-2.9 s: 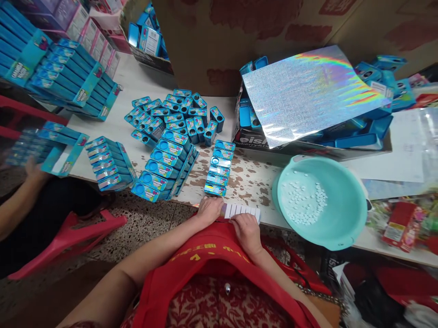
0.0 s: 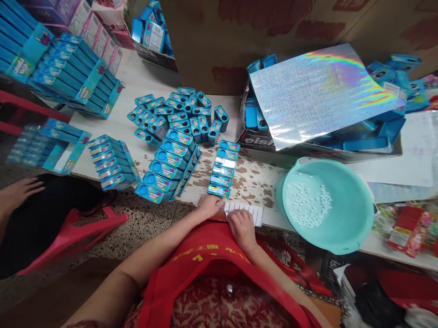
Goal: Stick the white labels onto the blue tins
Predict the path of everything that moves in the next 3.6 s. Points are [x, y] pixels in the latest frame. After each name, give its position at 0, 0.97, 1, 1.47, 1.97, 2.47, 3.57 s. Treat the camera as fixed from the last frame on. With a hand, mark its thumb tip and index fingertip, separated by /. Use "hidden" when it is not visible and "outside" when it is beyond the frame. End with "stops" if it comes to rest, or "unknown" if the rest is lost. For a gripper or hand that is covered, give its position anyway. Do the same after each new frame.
holographic label strip: [240, 213] [227, 212] [227, 212] [227, 212] [227, 212] [240, 217] [224, 214]
small shiny label: hidden [223, 164] [224, 161] [226, 153] stops
left hand: [222, 201]/[219, 207] [216, 165]/[219, 162] [215, 161]/[217, 157] [214, 153]/[214, 147] [206, 174]/[210, 179] [220, 200]/[218, 204] [222, 198]/[223, 191]
right hand: [229, 217]/[226, 217] [231, 165]/[234, 167] [231, 162]/[233, 164] [230, 154]/[236, 152] [244, 165]/[246, 165] [226, 210]/[225, 199] [238, 201]/[239, 204]

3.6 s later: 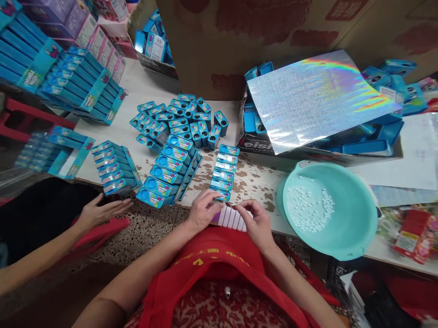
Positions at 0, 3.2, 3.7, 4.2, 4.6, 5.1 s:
display tray of blue tins: [224, 172] [106, 163] stops
display tray of blue tins: [169, 171] [169, 171] [182, 186] [222, 162] stops
left hand: [222, 203]/[223, 196] [110, 159]/[103, 158] [190, 165]/[196, 169] [193, 170]/[199, 173] [215, 210]/[215, 211] [215, 203]/[216, 208]
right hand: [238, 206]/[239, 209] [206, 173]/[204, 175] [207, 173]/[184, 172] [245, 166]/[234, 173] [225, 215]/[223, 208] [220, 219]/[217, 209]

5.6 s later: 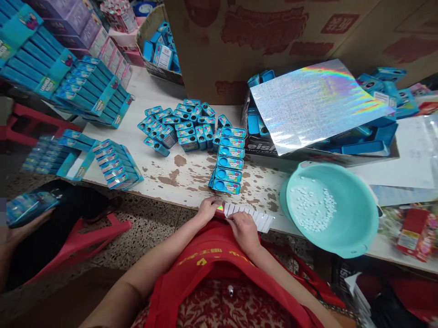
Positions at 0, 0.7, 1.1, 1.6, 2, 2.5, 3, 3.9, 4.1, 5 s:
holographic label strip: [245, 216] [243, 215] [242, 216] [242, 217] [242, 216] [238, 216] stops
small shiny label: hidden hidden hidden hidden [220, 202] [223, 211] [222, 194] [224, 184] stops
left hand: [220, 201]/[221, 206] [222, 199]/[224, 202] [221, 198]/[224, 200] [219, 196]/[222, 198] [217, 195]/[221, 199] [213, 195]/[217, 198] [216, 195]/[219, 195] [208, 199]/[207, 191] [212, 207]/[214, 207] [209, 198]/[212, 200]
right hand: [229, 218]/[229, 220] [232, 202]/[230, 199] [227, 203]/[226, 198] [222, 211]/[221, 199] [220, 216]/[218, 212] [232, 214]/[234, 218] [229, 194]/[231, 195] [246, 189]/[248, 186] [230, 206]/[230, 205] [223, 213]/[225, 217]

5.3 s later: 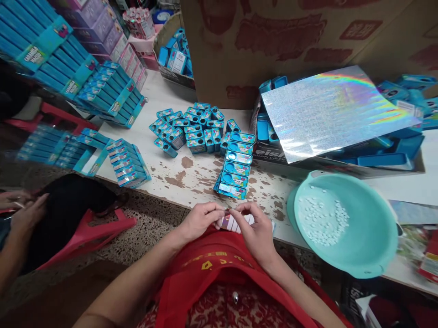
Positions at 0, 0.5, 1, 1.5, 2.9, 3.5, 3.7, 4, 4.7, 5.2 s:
holographic label strip: [243, 222] [243, 222] [243, 222] [245, 223] [259, 233] [268, 230] [268, 229] [268, 229] [263, 233] [254, 230]
small shiny label: [227, 211] [230, 175] [231, 180] [233, 176] stops
left hand: [224, 212]/[225, 218] [223, 172]/[224, 170] [224, 179]/[214, 183] [220, 214]/[217, 212] [269, 233]/[274, 223] [283, 235]/[280, 230] [283, 235]/[275, 231] [282, 232]/[271, 229] [258, 226]/[245, 222] [234, 219]/[218, 220]
right hand: [233, 209]/[235, 212] [237, 174]/[238, 180] [240, 178]/[249, 177] [265, 223]/[276, 220] [291, 235]/[291, 231] [304, 241]/[303, 237] [304, 239]/[301, 236] [295, 236]/[290, 233] [266, 226]/[264, 223] [265, 225]/[263, 227]

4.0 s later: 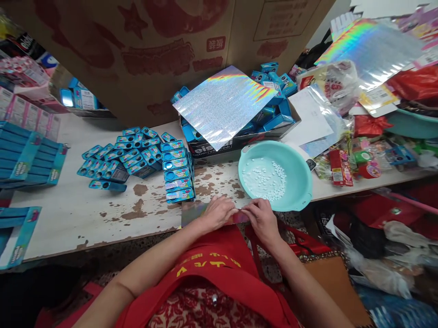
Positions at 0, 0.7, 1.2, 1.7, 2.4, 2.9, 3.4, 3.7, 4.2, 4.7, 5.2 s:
holographic label strip: [218, 215] [215, 220] [205, 223] [206, 221] [200, 222] [203, 218] stops
left hand: [237, 210]/[230, 213] [216, 216]/[208, 219] [191, 222]/[178, 232] [184, 221]/[181, 229] [169, 219]/[168, 226] [188, 222]/[192, 217] [222, 204]/[223, 206] [226, 206]/[226, 207] [223, 204]/[223, 209] [223, 203]/[224, 208] [226, 199]/[229, 197]
right hand: [244, 208]/[242, 208] [221, 212]/[221, 211] [221, 212]/[221, 214] [201, 217]/[203, 219] [217, 206]/[218, 208] [221, 209]/[223, 211] [229, 199]/[228, 202] [229, 204]/[228, 203] [232, 210]/[227, 202] [231, 217]/[229, 217] [238, 202]/[241, 205]

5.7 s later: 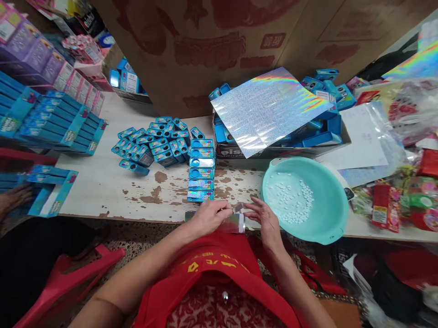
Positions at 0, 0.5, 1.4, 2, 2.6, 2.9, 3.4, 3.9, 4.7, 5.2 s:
small shiny label: [237, 210] [202, 195] [202, 173] stops
small shiny label: hidden hidden hidden hidden hidden hidden [244, 218] [196, 164] [197, 161] [201, 163]
left hand: [231, 210]/[229, 220] [194, 195]/[197, 199] [182, 185]/[190, 184] [232, 212]/[231, 215] [233, 211]/[232, 216] [232, 209]/[231, 214] [242, 213]/[246, 215] [189, 165]/[192, 163] [190, 159]/[189, 159] [194, 206]/[193, 211]
right hand: [261, 205]/[250, 198] [205, 193]/[209, 200] [207, 168]/[216, 168] [242, 212]/[241, 208] [239, 221]/[237, 210] [237, 224]/[233, 216] [248, 217]/[249, 221] [203, 166]/[204, 168] [203, 161]/[206, 162] [233, 186]/[233, 185]

